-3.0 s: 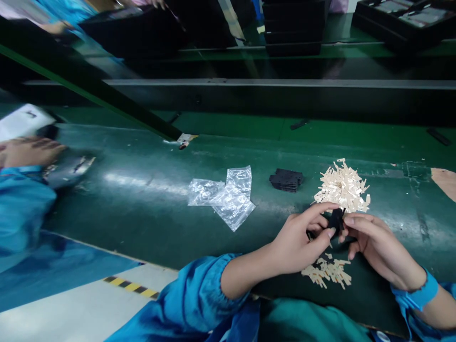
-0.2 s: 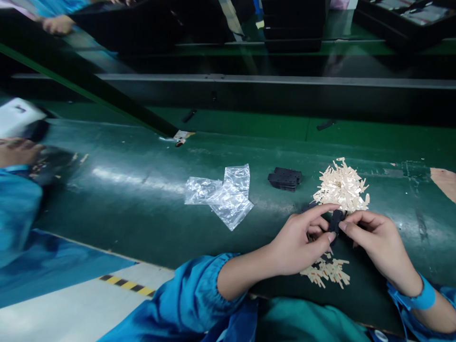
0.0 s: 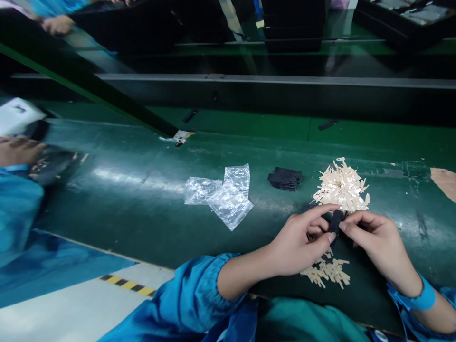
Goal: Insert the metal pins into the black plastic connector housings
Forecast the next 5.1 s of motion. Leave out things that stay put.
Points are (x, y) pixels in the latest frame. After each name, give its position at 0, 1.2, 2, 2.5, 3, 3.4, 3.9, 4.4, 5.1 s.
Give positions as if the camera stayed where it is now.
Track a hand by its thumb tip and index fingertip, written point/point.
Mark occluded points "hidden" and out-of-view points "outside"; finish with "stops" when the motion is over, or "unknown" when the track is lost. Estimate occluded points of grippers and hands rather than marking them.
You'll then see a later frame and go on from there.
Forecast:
black plastic housing: (335, 223) (335, 230) (335, 229) (338, 223) (336, 224) (338, 227) (354, 180) hidden hidden
small black and gold contact strip: hidden hidden hidden hidden hidden hidden hidden (318, 247) (329, 233)
left hand: (333, 239)/(340, 209) (336, 241)/(344, 211) (340, 231)/(348, 214) (340, 223)/(346, 215) (337, 223)/(345, 216) (337, 229)/(347, 220) (326, 208)/(324, 183) (315, 250)/(318, 244) (331, 225)/(324, 230)
right hand: (340, 225)/(343, 232) (342, 221)/(348, 233) (342, 226)/(348, 240) (338, 231)/(345, 232) (353, 217)/(354, 224) (347, 222)/(354, 227) (363, 189)/(361, 199) (328, 255)/(328, 251) (330, 239)/(335, 243)

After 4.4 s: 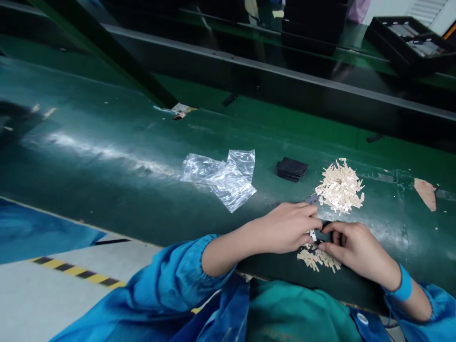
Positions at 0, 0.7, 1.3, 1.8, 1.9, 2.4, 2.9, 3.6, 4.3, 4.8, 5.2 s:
small black and gold contact strip: (314, 236) (329, 222) (339, 216) (341, 210) (341, 210) (341, 211) stops
left hand: (311, 238)/(314, 233) (334, 213)/(325, 218) (339, 209)/(334, 216) (334, 210)/(342, 212) (332, 210)/(341, 212) (334, 208)/(335, 212) (337, 217)/(339, 217) (336, 214)/(341, 218) (337, 215)/(341, 219) (337, 215)/(340, 218) (338, 216)/(345, 219)
right hand: (322, 244)/(322, 240) (329, 227)/(331, 232) (339, 220)/(339, 226) (342, 213)/(338, 217) (342, 213)/(338, 219) (345, 214)/(345, 226) (345, 217)/(345, 226) (344, 215)/(337, 217) (344, 217)/(338, 219) (346, 216)/(337, 218) (350, 204)/(351, 214)

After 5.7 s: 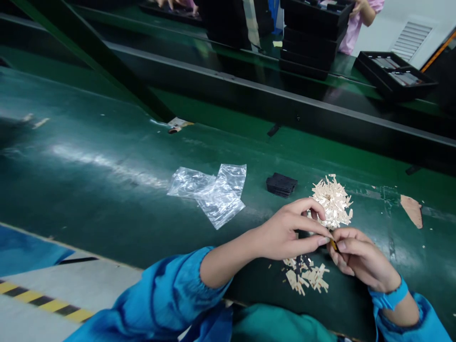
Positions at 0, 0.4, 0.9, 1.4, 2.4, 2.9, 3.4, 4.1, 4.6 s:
black plastic housing: hidden hidden hidden hidden hidden (297, 218) (319, 228) (322, 230) (322, 231)
small black and gold contact strip: (333, 244) (334, 246) (332, 229) (328, 232) (331, 234) (331, 228) (329, 233) stops
left hand: (324, 239)/(334, 242) (326, 239)/(335, 242) (328, 233)/(333, 228) (322, 236)/(328, 237) (327, 221)/(316, 237) (296, 221)/(289, 222) (319, 235)/(326, 214) (319, 240)/(329, 215) (320, 240)/(329, 216)
right hand: (334, 248)/(333, 252) (333, 247)/(330, 254) (333, 230)/(332, 234) (331, 232)/(332, 235) (332, 230)/(332, 237) (330, 229)/(331, 233) stops

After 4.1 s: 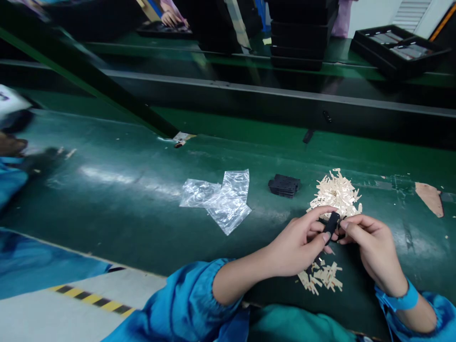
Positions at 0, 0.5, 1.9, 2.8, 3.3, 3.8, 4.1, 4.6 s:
right hand: (340, 223)/(341, 228) (339, 224)/(340, 228) (337, 226)/(341, 230) (333, 227)/(338, 237) (334, 228)/(338, 237) (333, 228)/(338, 237) (333, 228)/(336, 237) (332, 228)/(334, 237)

